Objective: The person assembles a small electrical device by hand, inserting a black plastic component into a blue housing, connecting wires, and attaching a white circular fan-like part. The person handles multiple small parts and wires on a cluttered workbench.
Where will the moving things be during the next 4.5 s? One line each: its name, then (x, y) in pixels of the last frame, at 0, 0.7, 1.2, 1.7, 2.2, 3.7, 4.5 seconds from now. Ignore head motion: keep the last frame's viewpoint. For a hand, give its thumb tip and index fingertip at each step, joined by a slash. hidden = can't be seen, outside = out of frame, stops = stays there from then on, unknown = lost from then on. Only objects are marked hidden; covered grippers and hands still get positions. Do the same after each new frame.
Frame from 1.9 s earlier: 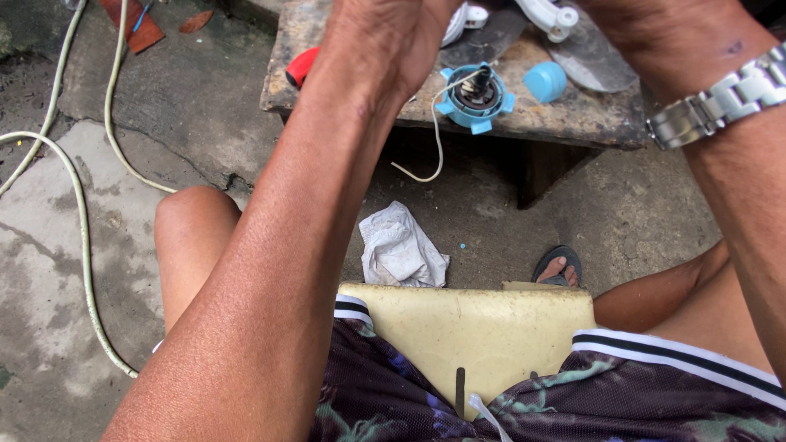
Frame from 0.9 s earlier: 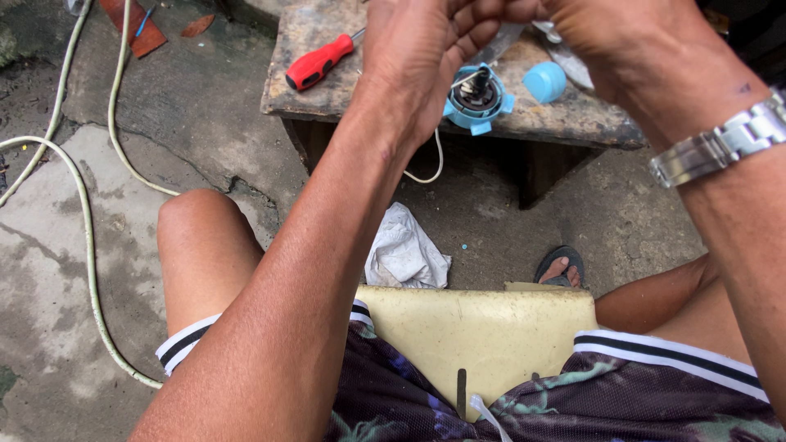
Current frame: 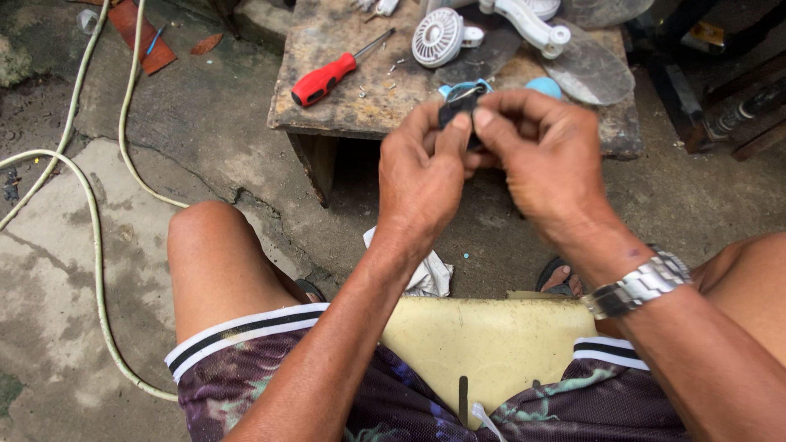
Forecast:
black plastic mount with metal sleeve: (458, 118) (473, 69) (472, 65) (469, 60) (468, 65) (472, 52) (472, 92)
left hand: (462, 111)/(469, 113) (454, 77)/(476, 64) (464, 74)/(475, 67) (459, 69)/(473, 62) (454, 69)/(471, 68) (462, 62)/(477, 54) (437, 87)/(474, 78)
right hand: (479, 116)/(475, 105) (479, 90)/(489, 56) (483, 88)/(487, 55) (483, 80)/(484, 53) (482, 85)/(480, 61) (480, 66)/(484, 44) (497, 81)/(487, 77)

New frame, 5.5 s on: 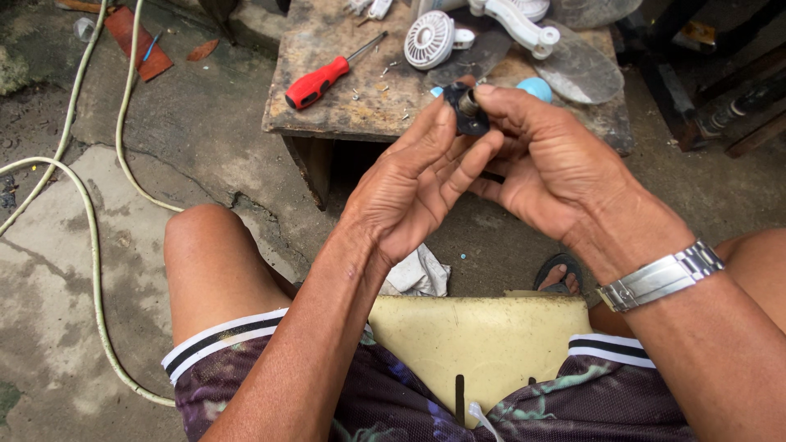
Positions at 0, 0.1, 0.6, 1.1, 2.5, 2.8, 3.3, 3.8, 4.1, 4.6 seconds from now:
black plastic mount with metal sleeve: (465, 109) (465, 111) (452, 109) (437, 109) (397, 92) (381, 73) (389, 84) (384, 75) (376, 75) (373, 87)
short white motor wire: hidden hidden hidden (425, 140) (453, 113) (479, 100) (478, 118) (452, 141) (467, 131) (498, 54)
left hand: (443, 115)/(465, 88) (442, 116)/(465, 89) (429, 117)/(454, 97) (408, 116)/(436, 108) (369, 100)/(411, 96) (352, 89)/(381, 77) (363, 95)/(390, 75) (357, 90)/(386, 75) (348, 89)/(374, 75) (345, 98)/(369, 83)
right hand: (486, 93)/(465, 99) (485, 94)/(467, 101) (474, 90)/(461, 106) (479, 108)/(464, 100) (459, 105)/(440, 126) (493, 66)/(472, 82) (487, 83)/(507, 62) (416, 143)/(423, 107) (429, 136)/(439, 133) (447, 61)/(450, 49)

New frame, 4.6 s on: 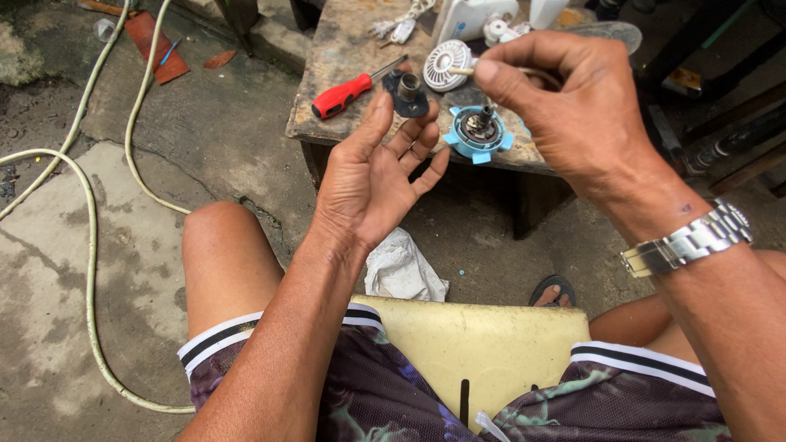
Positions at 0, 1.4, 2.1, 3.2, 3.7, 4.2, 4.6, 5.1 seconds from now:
black plastic mount with metal sleeve: (407, 93) (432, 112) (434, 109) (444, 82) (448, 93) (442, 117) (444, 118) (447, 108)
short white motor wire: (528, 72) (464, 92) (454, 96) (405, 99) (400, 122) (394, 141) (442, 129) (444, 133)
left hand: (382, 101)/(401, 90) (413, 116)/(428, 99) (413, 103)/(439, 109) (376, 112)/(392, 107) (355, 149)/(369, 148) (344, 168)/(353, 175) (411, 112)/(400, 102) (446, 106)/(429, 99)
right hand: (481, 75)/(481, 64) (444, 101)/(445, 94) (440, 109)/(431, 82) (438, 112)/(438, 56) (442, 121)/(443, 68) (449, 124)/(441, 79) (456, 117)/(447, 74) (458, 129)/(453, 60)

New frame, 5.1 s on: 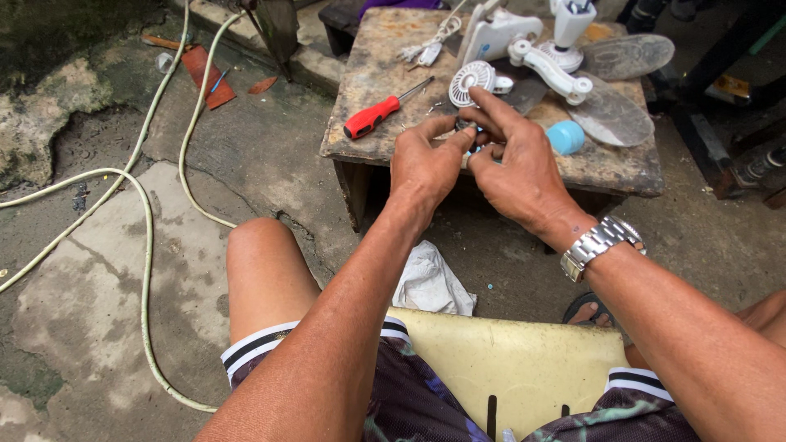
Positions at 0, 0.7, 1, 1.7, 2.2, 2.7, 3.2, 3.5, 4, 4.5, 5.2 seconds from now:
black plastic mount with metal sleeve: (470, 133) (467, 118) (465, 118) (454, 115) (456, 114) (458, 127) (456, 121) hidden hidden hidden hidden
short white motor wire: (467, 157) (480, 104) (486, 101) (492, 99) (492, 102) (485, 102) (489, 99) (485, 104) (486, 114) (495, 124) (451, 194)
left hand: (469, 131)/(452, 123) (467, 131)/(457, 106) (467, 128)/(455, 105) (463, 123)/(456, 100) (464, 120)/(454, 101) (448, 119)/(451, 106) (449, 117)/(450, 109) (460, 114)/(453, 113) (481, 111)/(459, 113) (490, 112)/(468, 114) (485, 115)/(478, 120)
right hand: (481, 154)/(475, 88) (478, 127)/(478, 114) (478, 129)/(479, 120) (483, 137)/(477, 112) (482, 138)/(478, 111) (516, 115)/(521, 78) (506, 111)/(503, 95) (507, 106)/(508, 101) (494, 120)/(493, 110) (517, 127)/(509, 91) (497, 166)/(542, 140)

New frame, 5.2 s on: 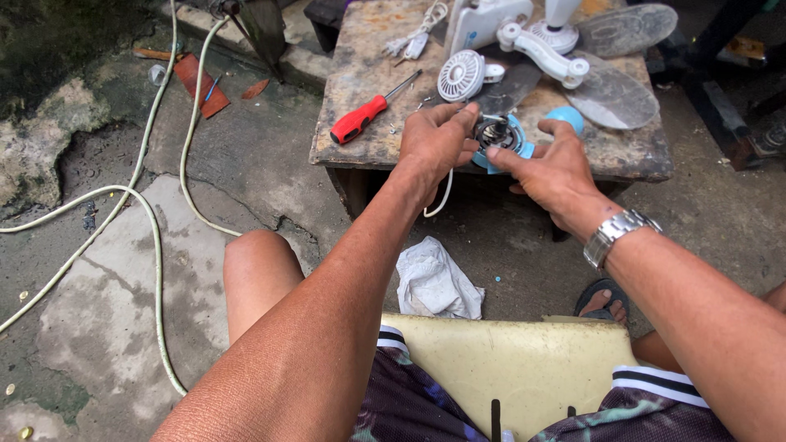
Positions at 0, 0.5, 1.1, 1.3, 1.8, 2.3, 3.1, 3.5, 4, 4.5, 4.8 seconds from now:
short white motor wire: (447, 190) (453, 195) (445, 199) (442, 199) (436, 198) (435, 198) (429, 196) (429, 195) (432, 199) (443, 202) (450, 198)
left hand: (474, 105)/(469, 110) (470, 113)/(466, 109) (466, 116)/(457, 110) (466, 117)/(453, 110) (464, 112)/(457, 120) (458, 113)/(459, 122) (462, 107)/(457, 129) (462, 114)/(448, 114) (461, 125)/(448, 104) (462, 125)/(450, 102) (465, 122)/(457, 95)
right hand: (492, 158)/(539, 125) (497, 153)/(501, 146) (502, 142)/(502, 148) (502, 141)/(503, 147) (502, 136)/(504, 137) (501, 136)/(506, 136) (499, 132)/(514, 123) (498, 132)/(514, 122) (494, 134)/(514, 117) (497, 134)/(516, 114) (493, 133)/(521, 107)

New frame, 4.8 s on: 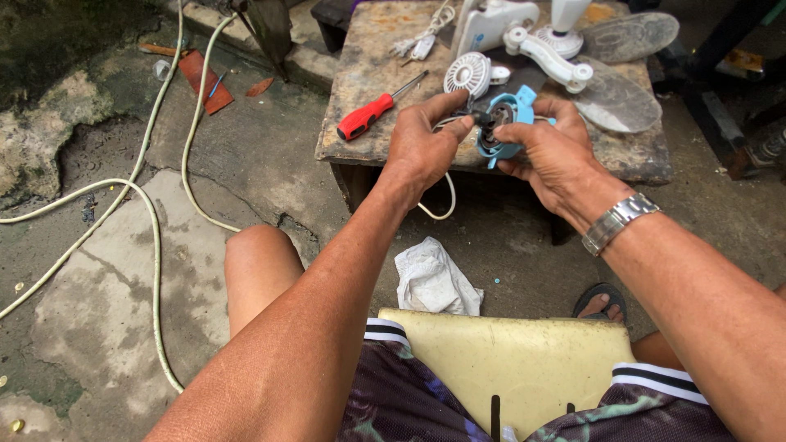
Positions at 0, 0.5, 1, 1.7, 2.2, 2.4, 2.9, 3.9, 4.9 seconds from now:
black plastic mount with metal sleeve: (475, 114) (480, 98) (483, 96) (490, 87) (488, 88) (491, 80) (500, 74) (506, 58) (515, 58)
blue round motor housing: (506, 125) (516, 104) (520, 106) (543, 87) (546, 73) (551, 65) (553, 68) (540, 92) (537, 97)
short white motor wire: (453, 196) (457, 191) (461, 194) (461, 199) (473, 207) (490, 205) (471, 199) (441, 186) (443, 190)
left hand: (470, 120)/(463, 93) (475, 108)/(465, 75) (479, 109)/(470, 72) (486, 103)/(476, 68) (484, 93)/(475, 72) (487, 85)/(476, 68) (493, 90)/(486, 54) (494, 89)/(480, 22) (510, 91)/(499, 33)
right hand: (498, 131)/(526, 107) (500, 113)/(512, 81) (508, 104)/(524, 72) (515, 98)/(551, 43) (514, 95)/(552, 34) (519, 88)/(557, 24) (522, 84)/(556, 32) (522, 77)/(531, 48) (594, 32)/(521, 42)

